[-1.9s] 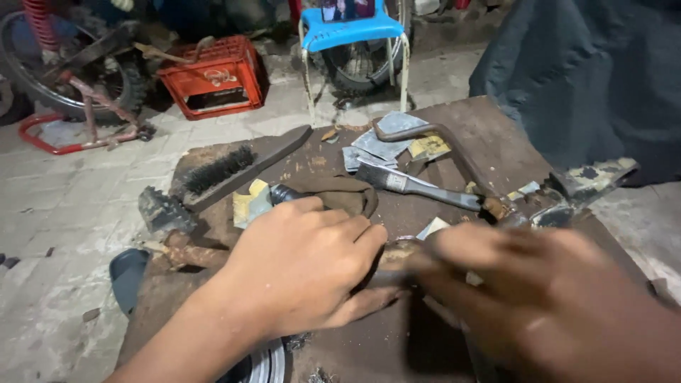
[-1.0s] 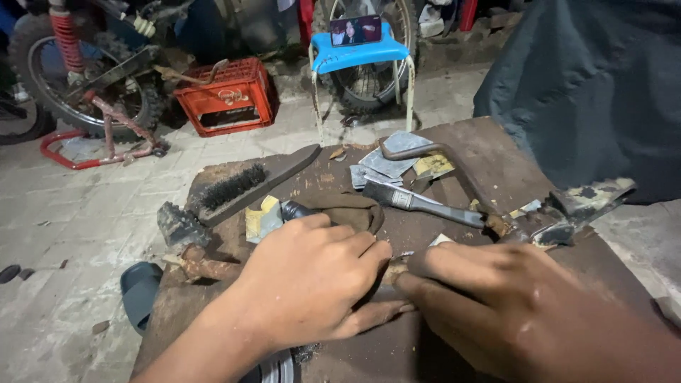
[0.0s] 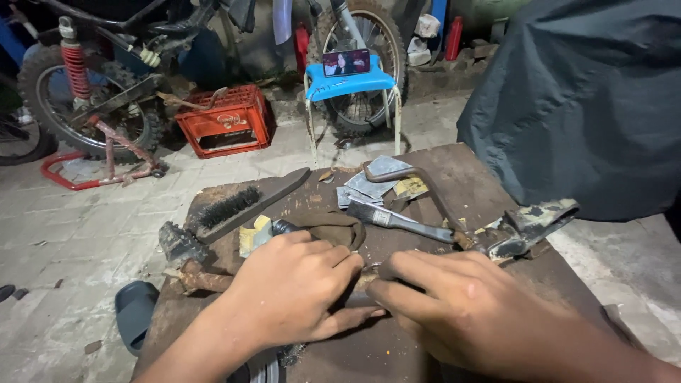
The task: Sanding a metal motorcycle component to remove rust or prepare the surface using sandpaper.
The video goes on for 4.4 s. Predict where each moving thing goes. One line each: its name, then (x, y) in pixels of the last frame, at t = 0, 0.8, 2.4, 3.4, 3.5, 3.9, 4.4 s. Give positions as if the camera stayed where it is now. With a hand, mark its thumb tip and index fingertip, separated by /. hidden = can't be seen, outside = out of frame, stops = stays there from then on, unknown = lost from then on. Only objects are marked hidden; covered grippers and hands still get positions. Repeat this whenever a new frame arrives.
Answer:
rusty metal motorcycle footpeg bar: (363, 289) (362, 290) (360, 291) (378, 282) (381, 280) (383, 273) (370, 284)
left hand: (382, 314)/(338, 283) (381, 315)/(343, 278) (383, 319)/(342, 282) (351, 278)/(341, 271) (363, 278)/(344, 274) (367, 277)/(342, 275) (365, 294)/(341, 277)
right hand: (406, 297)/(384, 295) (384, 303)/(380, 295) (380, 302)/(366, 285) unknown

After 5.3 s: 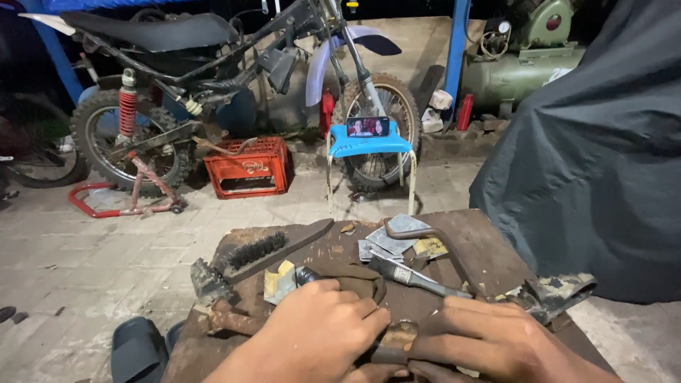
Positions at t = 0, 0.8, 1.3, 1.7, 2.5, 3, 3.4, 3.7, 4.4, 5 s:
right hand: (427, 378)/(402, 351) (409, 353)/(393, 342) (414, 367)/(395, 353) (412, 356)/(392, 348) stops

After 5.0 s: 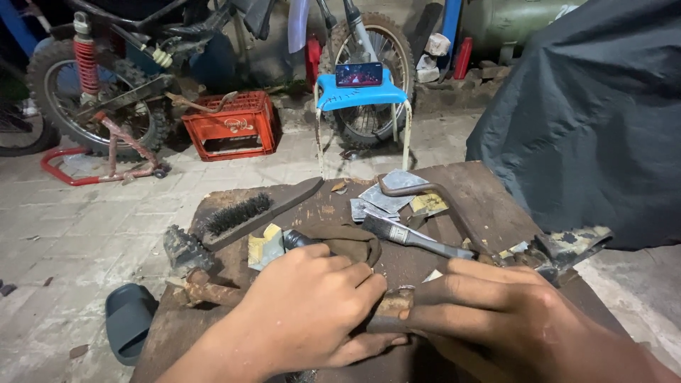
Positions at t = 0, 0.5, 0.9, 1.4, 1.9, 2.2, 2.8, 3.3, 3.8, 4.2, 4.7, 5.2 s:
right hand: (420, 330)/(389, 323) (422, 327)/(392, 321) (419, 328)/(401, 321) (429, 333)/(395, 314) (424, 329)/(392, 316) (425, 331)/(397, 320) (429, 319)/(411, 319) (423, 328)/(402, 318) (425, 325)/(393, 320) (428, 325)/(396, 319) (425, 338)/(396, 326) (426, 325)/(397, 322)

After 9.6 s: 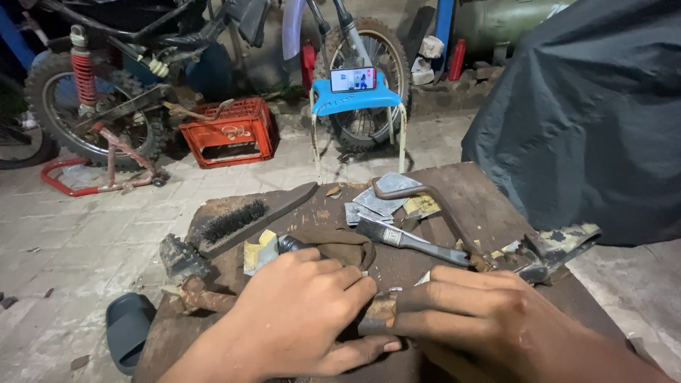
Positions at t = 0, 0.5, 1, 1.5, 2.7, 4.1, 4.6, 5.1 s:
right hand: (414, 333)/(384, 327) (414, 328)/(380, 324) (418, 328)/(386, 322) (421, 333)/(391, 322) (417, 324)/(386, 323) (404, 317)/(395, 307) (408, 321)/(397, 314) (408, 320)/(396, 315)

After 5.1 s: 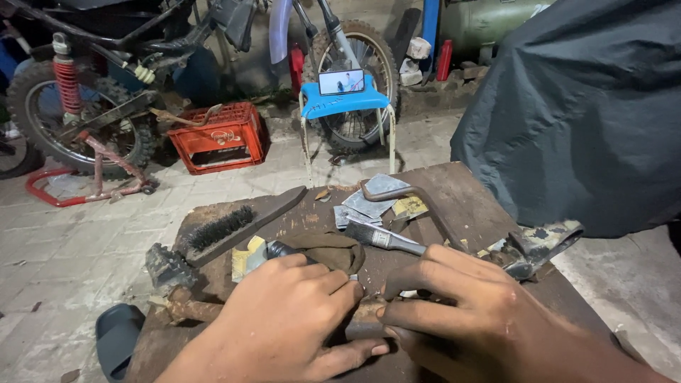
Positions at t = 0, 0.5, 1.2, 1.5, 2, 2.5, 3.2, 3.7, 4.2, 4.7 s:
right hand: (392, 325)/(381, 320) (394, 328)/(379, 320) (388, 323)/(381, 310) (388, 322)/(377, 290) (385, 316)/(381, 294) (387, 318)/(382, 294) (389, 317)/(383, 293) (389, 318)/(382, 294) (393, 311)/(391, 291) (407, 308)/(395, 304)

